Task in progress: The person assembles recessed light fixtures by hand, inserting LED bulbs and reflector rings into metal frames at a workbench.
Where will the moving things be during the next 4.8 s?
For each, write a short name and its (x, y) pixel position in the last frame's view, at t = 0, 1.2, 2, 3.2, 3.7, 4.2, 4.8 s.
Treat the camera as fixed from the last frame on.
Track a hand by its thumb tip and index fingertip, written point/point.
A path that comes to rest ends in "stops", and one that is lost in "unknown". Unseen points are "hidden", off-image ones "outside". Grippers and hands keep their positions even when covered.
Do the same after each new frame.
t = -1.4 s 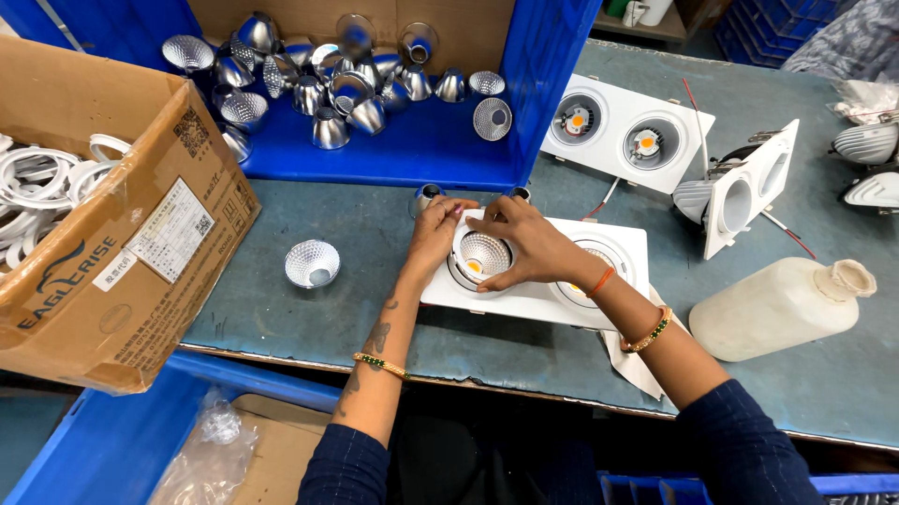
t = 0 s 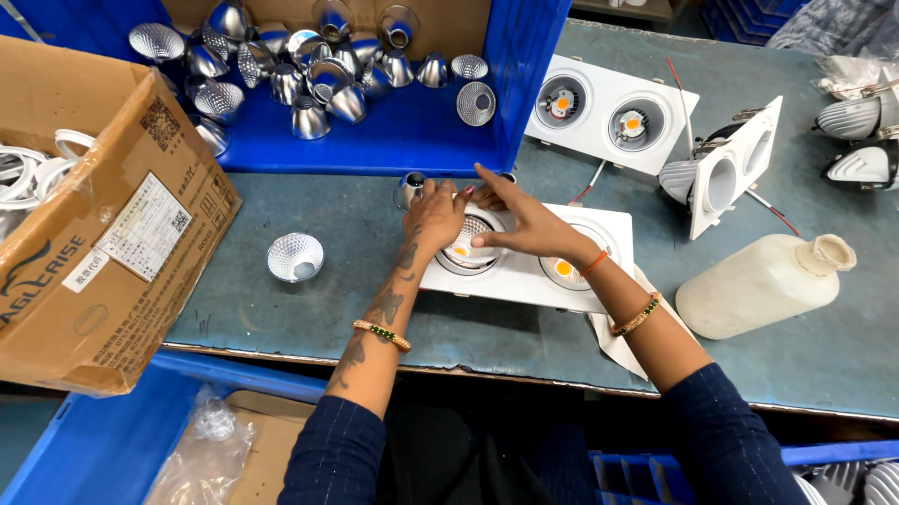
left hand: (467, 193)/(452, 192) (483, 202)/(463, 196) (480, 206)/(461, 195) (418, 267)/(422, 270) unknown
right hand: (473, 248)/(475, 164) (486, 224)/(501, 160) (471, 212)/(493, 156) (485, 253)/(502, 211) (486, 243)/(484, 210) (477, 270)/(483, 216) (485, 272)/(487, 204)

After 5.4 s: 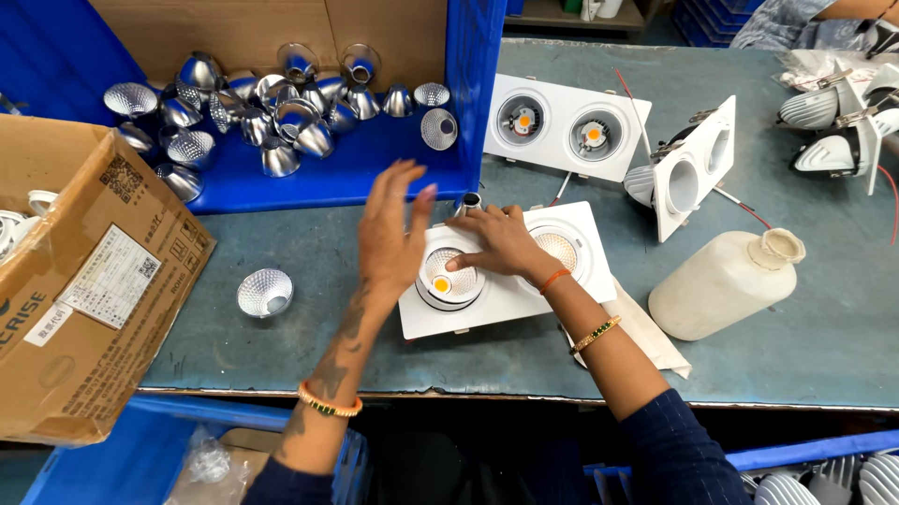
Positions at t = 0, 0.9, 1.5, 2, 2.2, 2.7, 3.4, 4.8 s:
white twin-socket light fixture with reflectors: (503, 269) (495, 264) (498, 251) (500, 245) (502, 244) (497, 241) (505, 288) (504, 296)
left hand: (432, 189)/(418, 167) (438, 231)/(400, 185) (440, 245)/(415, 215) (437, 231)/(414, 210) (442, 230)/(416, 207) (440, 228)/(418, 207) (447, 280)/(422, 249) (443, 300)/(410, 280)
right hand: (450, 275)/(449, 225) (447, 250)/(449, 214) (456, 262)/(450, 207) (447, 236)/(445, 201) (442, 191)/(440, 157) (450, 182)/(445, 152) (458, 282)/(460, 236) (476, 309)/(463, 250)

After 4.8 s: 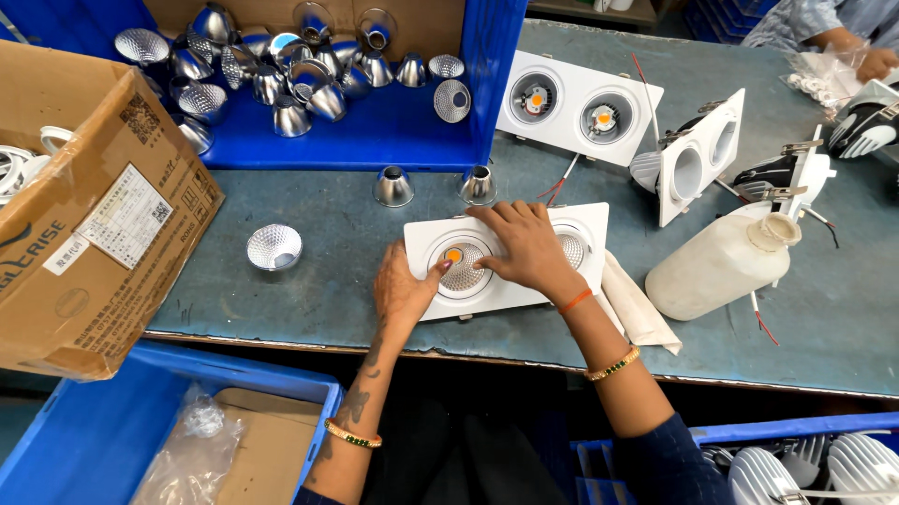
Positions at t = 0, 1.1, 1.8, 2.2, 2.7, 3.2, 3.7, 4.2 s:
white twin-socket light fixture with reflectors: (508, 261) (508, 258) (503, 266) (487, 249) (485, 223) (501, 240) (509, 248) (517, 262)
left hand: (449, 263)/(417, 241) (464, 245)/(409, 228) (412, 260)/(414, 256) (391, 244)/(387, 245) (394, 240)/(389, 222) (420, 264)/(425, 244) (429, 277)/(425, 250) (430, 287)/(413, 250)
right hand: (480, 271)/(472, 213) (465, 292)/(454, 189) (478, 235)/(469, 214) (447, 220)/(439, 214) (448, 272)/(435, 233) (468, 319)/(482, 270) (476, 328)/(510, 273) (502, 324)/(505, 306)

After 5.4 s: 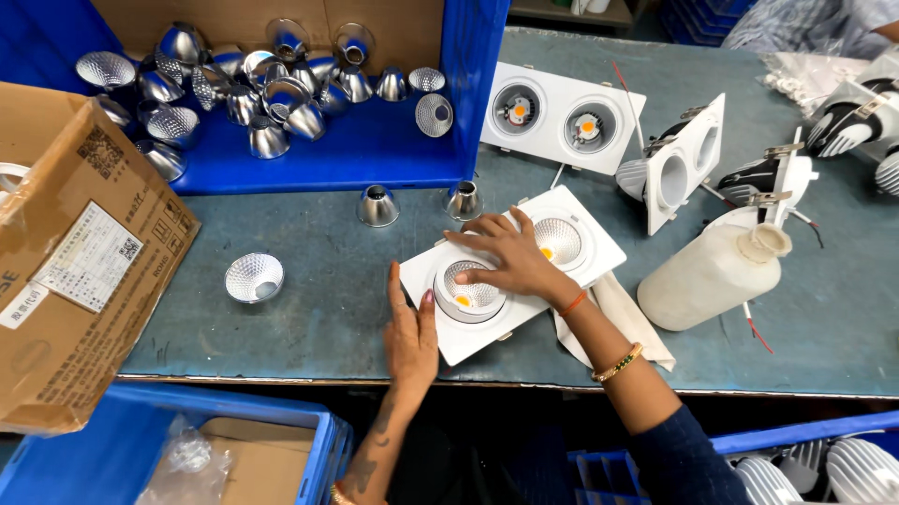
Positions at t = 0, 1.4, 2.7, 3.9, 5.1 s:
white twin-socket light fixture with reflectors: (511, 269) (514, 271) (510, 292) (504, 290) (475, 278)
left hand: (431, 297)/(399, 263) (466, 242)/(452, 244) (462, 246)/(445, 221) (437, 295)/(411, 289) (377, 279)/(375, 275)
right hand: (456, 286)/(448, 238) (521, 240)/(543, 169) (507, 305)/(524, 257) (470, 306)/(490, 235) (571, 305)/(581, 274)

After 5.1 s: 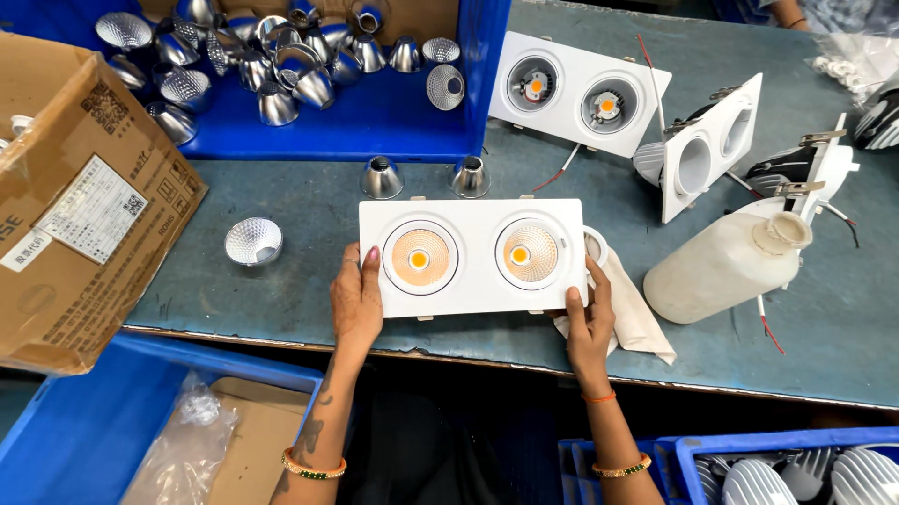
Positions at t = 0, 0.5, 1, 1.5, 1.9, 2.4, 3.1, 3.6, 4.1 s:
white twin-socket light fixture with reflectors: (473, 255) (473, 255) (473, 253) (489, 265) stops
left hand: (373, 250)/(374, 246) (373, 254)/(374, 251) (371, 248)/(376, 247) (394, 276)/(395, 272) (394, 277)/(394, 272) (396, 283)/(394, 277) stops
right hand: (570, 288)/(584, 257) (574, 287)/(585, 259) (579, 287)/(578, 264) (586, 284)/(586, 270) (559, 301)/(564, 286) (427, 327)/(427, 293) (432, 330)/(430, 301) (434, 331)/(430, 303) (476, 288)/(482, 264)

